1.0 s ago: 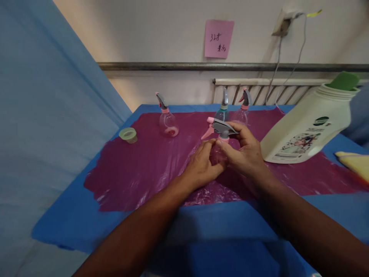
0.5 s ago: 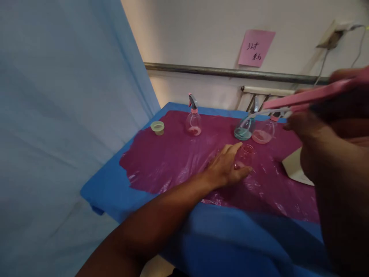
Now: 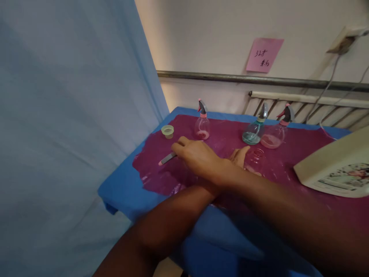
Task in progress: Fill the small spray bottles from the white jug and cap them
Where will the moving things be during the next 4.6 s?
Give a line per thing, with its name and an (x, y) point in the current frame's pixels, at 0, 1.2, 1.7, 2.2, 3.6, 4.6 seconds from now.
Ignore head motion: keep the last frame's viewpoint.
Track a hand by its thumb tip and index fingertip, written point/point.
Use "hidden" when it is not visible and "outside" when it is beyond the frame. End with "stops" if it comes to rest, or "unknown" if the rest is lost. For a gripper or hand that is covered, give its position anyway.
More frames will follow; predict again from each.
clear pink spray bottle: (254, 162) (249, 156) (249, 156) (251, 155) (254, 158) (255, 158)
white jug with green spout: (340, 167) (340, 167) (355, 152) (358, 154) (363, 152) outside
left hand: (255, 179)/(249, 147) (254, 165)/(244, 143) (254, 167)/(246, 144) (253, 165)/(248, 140) (254, 170)/(253, 143) (255, 170)/(254, 143)
right hand: (182, 154)/(178, 155) outside outside outside outside outside

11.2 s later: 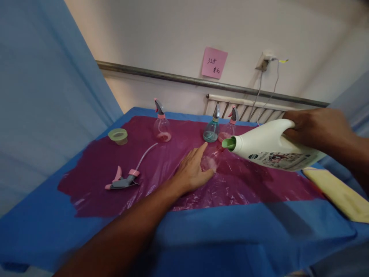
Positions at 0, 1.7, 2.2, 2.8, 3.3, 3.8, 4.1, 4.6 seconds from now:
grey and pink spray head: (123, 182) (123, 190) (108, 164) (246, 94) (238, 98) (217, 129) (214, 138) (214, 139)
white jug with green spout: (274, 146) (278, 140) stops
left hand: (213, 168)/(206, 144) (207, 166)/(201, 151) unknown
right hand: (287, 129)/(287, 127) (133, 185)/(131, 188) (135, 164)/(123, 165) (233, 116)/(235, 104) (230, 119)/(231, 111) (214, 141)/(214, 136) (212, 148)/(210, 143) (213, 151)/(211, 143)

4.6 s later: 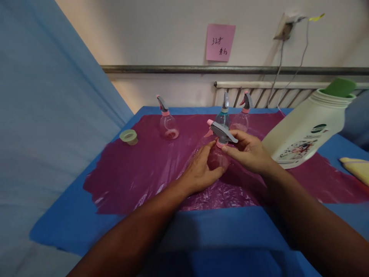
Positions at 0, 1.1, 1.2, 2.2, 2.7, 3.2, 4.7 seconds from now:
grey and pink spray head: (222, 133) (224, 132) (224, 131) (224, 131) (224, 131) (225, 131) (218, 126)
left hand: (224, 168)/(217, 141) (223, 168)/(220, 134) (222, 168)/(220, 134) (222, 168)/(219, 135) (224, 168)/(220, 134) (224, 169)/(220, 134) (208, 149)/(202, 132)
right hand: (221, 147)/(219, 138) (226, 143)/(232, 134) (224, 144)/(228, 130) (223, 148)/(227, 123) (224, 147)/(226, 120) (223, 148)/(227, 121) (212, 140)/(215, 135)

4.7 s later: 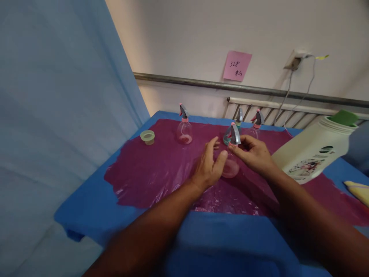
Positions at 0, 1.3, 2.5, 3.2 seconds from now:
clear pink spray bottle: (230, 163) (212, 134) stops
grey and pink spray head: (234, 135) (217, 113) stops
clear pink spray bottle: (184, 133) (184, 133) (229, 164) (225, 164)
grey and pink spray head: (183, 112) (183, 112) (241, 142) (238, 142)
left hand: (225, 154)/(219, 138) (214, 155)/(217, 152) (236, 172)/(230, 150) (240, 170)/(232, 152)
right hand: (228, 146)/(230, 143) (188, 126)/(191, 115) (231, 155)/(236, 150) (235, 156)/(242, 133)

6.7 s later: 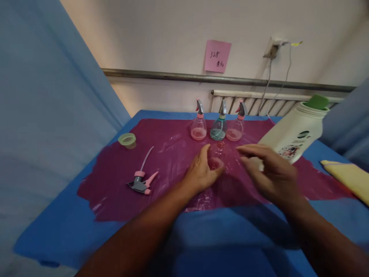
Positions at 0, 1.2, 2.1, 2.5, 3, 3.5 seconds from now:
white jug with green spout: (294, 135) hidden (287, 141) (288, 140) (290, 137) (293, 134)

